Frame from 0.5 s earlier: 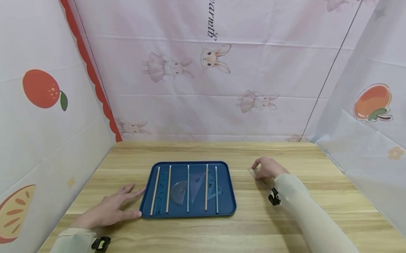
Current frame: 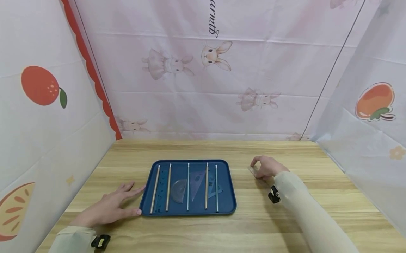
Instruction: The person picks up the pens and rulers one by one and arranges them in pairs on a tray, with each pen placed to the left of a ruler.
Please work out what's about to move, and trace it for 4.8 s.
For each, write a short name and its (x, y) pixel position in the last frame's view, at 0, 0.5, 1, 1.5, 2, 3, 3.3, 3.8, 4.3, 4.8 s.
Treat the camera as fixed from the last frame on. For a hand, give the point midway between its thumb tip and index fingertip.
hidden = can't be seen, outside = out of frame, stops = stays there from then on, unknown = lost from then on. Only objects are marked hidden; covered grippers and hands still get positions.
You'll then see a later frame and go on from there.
clear plastic straight ruler: (262, 185) (262, 185) (265, 188) (265, 187) (266, 187) (265, 188) (264, 188) (260, 187) (254, 187) (246, 190)
right hand: (251, 172) (253, 173) (253, 175) (256, 175) (254, 174) (256, 173) (255, 173) (253, 170) (250, 168) (242, 169)

